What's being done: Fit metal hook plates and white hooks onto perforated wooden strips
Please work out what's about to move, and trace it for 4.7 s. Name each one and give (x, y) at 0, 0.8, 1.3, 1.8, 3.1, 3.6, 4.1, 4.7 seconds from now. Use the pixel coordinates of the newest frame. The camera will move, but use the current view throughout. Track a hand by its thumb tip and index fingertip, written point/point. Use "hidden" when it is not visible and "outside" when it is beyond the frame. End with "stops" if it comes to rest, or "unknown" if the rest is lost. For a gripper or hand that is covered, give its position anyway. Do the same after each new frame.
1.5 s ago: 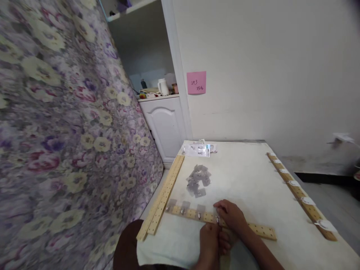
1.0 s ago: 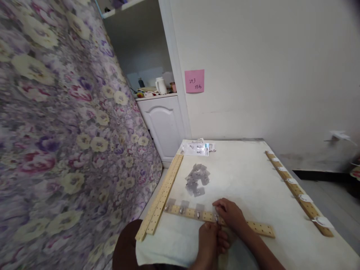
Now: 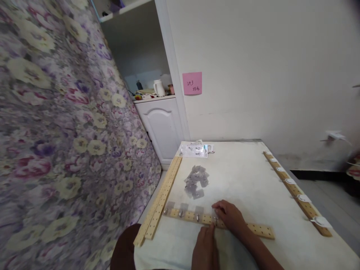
left hand: (214, 243)/(215, 225) (216, 244)/(215, 222) (213, 242)/(215, 222) (217, 241)/(217, 222) (213, 241)/(215, 223) (211, 243)/(215, 223) (209, 245)/(214, 223) (206, 245)/(211, 223)
right hand: (218, 210)/(213, 209) (218, 210)/(213, 209) (218, 211)/(213, 209) (219, 210)/(214, 208) (222, 220)/(216, 219) (220, 218)/(218, 223) (220, 219)/(218, 222) (235, 231)/(233, 226)

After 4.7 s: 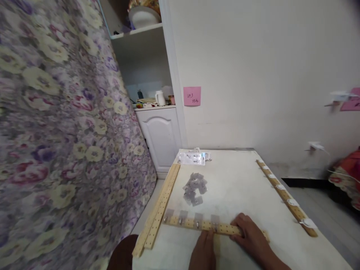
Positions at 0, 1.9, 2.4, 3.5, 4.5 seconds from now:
clear adhesive plate with metal hook: (197, 201) (196, 196) (216, 208) (231, 223) (233, 225)
left hand: (207, 253)/(211, 230) (195, 199)/(198, 200) (214, 210)/(219, 214) (229, 227)/(228, 223) (232, 256)/(234, 248)
right hand: (235, 236)/(233, 231) (241, 217)/(239, 218) (236, 213)/(233, 216) (239, 217)/(235, 216) (231, 216)/(226, 216)

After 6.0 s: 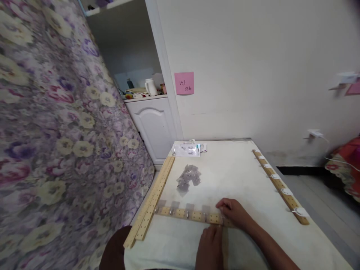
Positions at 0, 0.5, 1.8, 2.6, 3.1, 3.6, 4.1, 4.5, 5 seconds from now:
right hand: (223, 209)/(218, 209) (222, 208)/(217, 208) (221, 207)/(217, 207) (222, 213)/(217, 207) (223, 215)/(217, 207) (223, 216)/(217, 208) (223, 216)/(217, 208) (234, 195)/(231, 195) (227, 211)/(224, 207)

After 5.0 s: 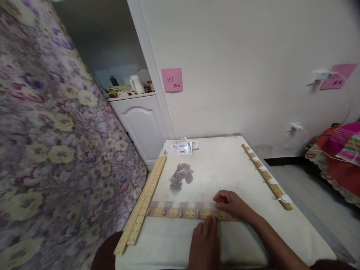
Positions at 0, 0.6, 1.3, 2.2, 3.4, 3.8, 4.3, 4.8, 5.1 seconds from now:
right hand: (219, 206)/(216, 203) (218, 206)/(214, 203) (216, 206)/(214, 205) (219, 213)/(213, 206) (217, 213)/(213, 206) stops

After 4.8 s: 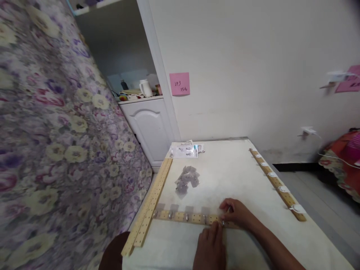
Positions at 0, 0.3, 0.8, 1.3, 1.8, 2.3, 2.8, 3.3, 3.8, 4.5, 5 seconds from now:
clear adhesive plate with metal hook: hidden hidden hidden (183, 186) (187, 183) (191, 182) (196, 182) (203, 181) (210, 187) (218, 184) (228, 182)
clear adhesive plate with metal hook: hidden hidden hidden hidden hidden (196, 188) (200, 188) (206, 188) (212, 196) stops
left hand: (222, 246)/(221, 226) (221, 249)/(221, 227) (197, 221)/(202, 215) (179, 189)/(184, 185) (184, 186)/(189, 182) (193, 181)/(192, 186) (196, 181)/(195, 181) (202, 182)/(201, 178) (204, 186)/(209, 185) (218, 182)/(218, 184) (226, 183)/(227, 186)
right hand: (224, 219)/(221, 210) (224, 217)/(221, 209) (241, 211)/(239, 210) (243, 207)/(240, 207) (243, 208)/(241, 208) (243, 207)/(240, 208) (244, 207)/(241, 207) (244, 206)/(241, 207) (245, 204)/(242, 205) (247, 202)/(244, 203) (249, 196)/(245, 194)

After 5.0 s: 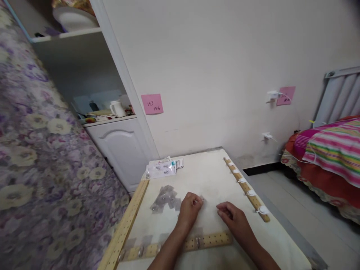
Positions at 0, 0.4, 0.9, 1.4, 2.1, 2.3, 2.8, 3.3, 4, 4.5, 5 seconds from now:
clear adhesive plate with metal hook: (202, 200) (215, 211) (215, 217) (213, 221) (221, 231) stops
left hand: (200, 200)/(201, 204) (211, 214)/(214, 216) (210, 212)/(210, 205) (210, 218)/(209, 225) (214, 236)/(218, 245) (222, 253)/(224, 258) (223, 264)/(224, 265) unknown
right hand: (220, 210)/(217, 209) (220, 215)/(215, 209) (222, 216)/(223, 216) (219, 224)/(218, 221) (218, 223)/(222, 226) (218, 229)/(220, 230) (221, 230)/(219, 230) (224, 230)/(222, 231) (224, 230)/(222, 230) (224, 225)/(222, 225) (223, 229)/(220, 227)

